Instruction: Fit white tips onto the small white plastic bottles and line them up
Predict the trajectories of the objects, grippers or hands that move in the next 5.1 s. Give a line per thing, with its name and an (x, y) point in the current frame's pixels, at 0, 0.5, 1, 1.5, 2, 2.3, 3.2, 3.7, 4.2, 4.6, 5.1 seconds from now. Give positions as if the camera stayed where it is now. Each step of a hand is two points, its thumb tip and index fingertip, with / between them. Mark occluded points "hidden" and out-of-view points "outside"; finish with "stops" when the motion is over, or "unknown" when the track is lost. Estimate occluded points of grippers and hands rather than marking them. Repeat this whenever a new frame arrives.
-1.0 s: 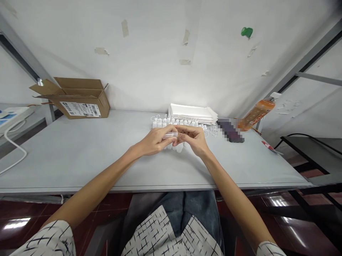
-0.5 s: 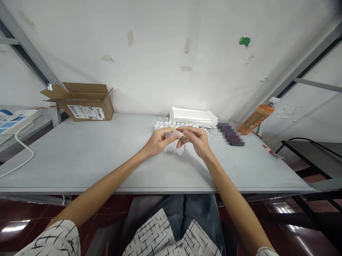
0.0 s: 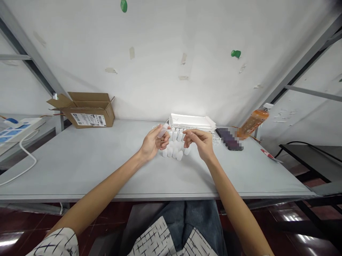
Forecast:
small white plastic bottle: (162, 132) (160, 126) (157, 133) (166, 133) (168, 135) (169, 136) stops
small white bottle tip: hidden hidden (199, 136) (198, 131) (177, 131) (177, 132) (177, 136) stops
left hand: (164, 124)/(170, 129) (162, 125)/(164, 123) (161, 125)/(158, 129) (171, 133)/(174, 130) (173, 139)/(175, 128) (174, 141)/(176, 128) (174, 137)/(174, 138) (174, 138)/(175, 134) stops
right hand: (189, 131)/(184, 134) (208, 132)/(206, 133) (202, 137)/(199, 137) (199, 128)/(198, 130) (179, 129)/(179, 131) (179, 133)/(179, 134) (176, 138)/(173, 135) (178, 135)/(177, 135) (177, 138)/(177, 134) (178, 134)/(178, 139) (178, 134)/(177, 136)

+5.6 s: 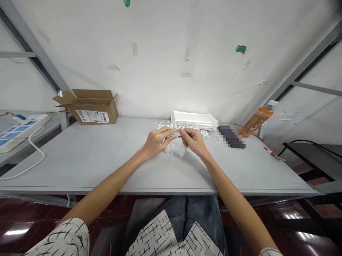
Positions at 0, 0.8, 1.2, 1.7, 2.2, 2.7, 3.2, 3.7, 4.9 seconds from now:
small white bottle tip: (178, 133) (178, 133) (180, 131) (180, 133) (180, 135) (180, 135) (180, 135) (180, 136) (171, 129)
left hand: (176, 136)/(179, 131) (176, 138)/(177, 132) (176, 137)/(177, 131) (176, 137)/(178, 131) (179, 140)/(182, 134) (179, 139)/(182, 133) (179, 138)/(181, 133) (180, 141)/(182, 135) (172, 134)/(171, 129)
right hand: (179, 129)/(182, 140) (178, 133)/(180, 134) (183, 131)/(181, 131) (180, 131)/(181, 136) (180, 132)/(184, 141) (181, 131)/(185, 143) (180, 131)/(185, 142) (179, 132)/(187, 143) (188, 126)/(186, 125)

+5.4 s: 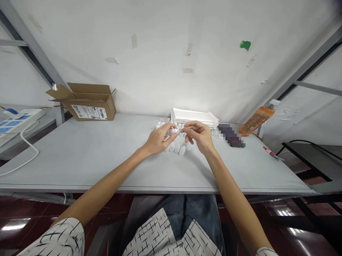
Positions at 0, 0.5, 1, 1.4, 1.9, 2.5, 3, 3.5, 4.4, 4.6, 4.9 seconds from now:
small white plastic bottle: (171, 132) (170, 133) (172, 132) (172, 132) (172, 132) (168, 123) (138, 115) (152, 127) (149, 128) (154, 126) (154, 126)
small white bottle tip: (177, 131) (177, 130) (178, 130) (177, 130) (176, 129) (166, 120) (141, 114) (151, 122) hidden hidden hidden
left hand: (177, 134)/(176, 130) (177, 133)/(177, 131) (176, 133)/(177, 131) (176, 132)/(177, 131) (176, 131)/(176, 131) (166, 123)/(169, 120) (145, 115)/(142, 113) (156, 125)/(151, 122) (154, 131)/(153, 120) (149, 127)/(149, 116) (162, 123)/(160, 116)
right hand: (184, 129)/(185, 126) (184, 128)/(182, 128) (183, 129)/(182, 129) (182, 129)/(182, 130) (180, 127)/(178, 129) (192, 123)/(190, 121) (197, 125)/(193, 127) (196, 126)/(193, 127) (188, 133)/(190, 137) (187, 138)/(191, 141) (188, 142)/(192, 144)

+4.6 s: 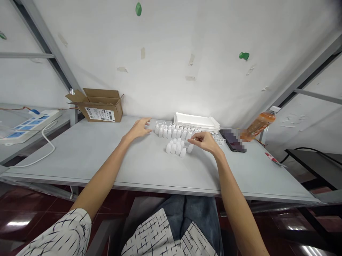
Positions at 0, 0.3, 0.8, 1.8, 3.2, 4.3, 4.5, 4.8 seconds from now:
small white plastic bottle: (190, 148) (190, 148) (189, 148) (183, 147) (171, 131) (169, 131) (171, 132) (172, 133)
small white bottle tip: hidden hidden hidden hidden hidden (193, 124) (180, 126) (179, 129)
left hand: (153, 129)/(153, 119) (165, 126)/(163, 119) (185, 159)/(187, 139) (180, 154)/(182, 138) (173, 132)/(174, 126) (172, 134)/(174, 128) (173, 135)/(174, 127) (175, 137)/(175, 128)
right hand: (188, 140)/(192, 144) (188, 144)/(193, 146) (186, 159)/(183, 144) (183, 153)/(182, 148) (200, 127)/(198, 134) (193, 123)/(192, 124) (182, 125)/(181, 126) (181, 130)/(179, 130)

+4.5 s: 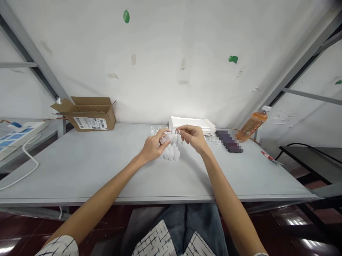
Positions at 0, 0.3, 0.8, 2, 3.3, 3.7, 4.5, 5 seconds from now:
small white bottle tip: (176, 132) (175, 134) (174, 137) (174, 136) (170, 141) (170, 141) (172, 137) (172, 138)
left hand: (169, 141)/(169, 133) (171, 143)/(171, 134) (172, 144)/(172, 137) (171, 142)/(172, 136) (170, 135)/(166, 143) (168, 137)/(168, 144) (170, 137)/(171, 136) (171, 139)/(173, 137)
right hand: (178, 131)/(176, 131) (176, 135)/(174, 136) (175, 137)/(171, 138) (175, 137)/(174, 137) (169, 145)/(171, 143) (169, 143)/(171, 143) (173, 138)/(173, 136) (173, 137)/(171, 138)

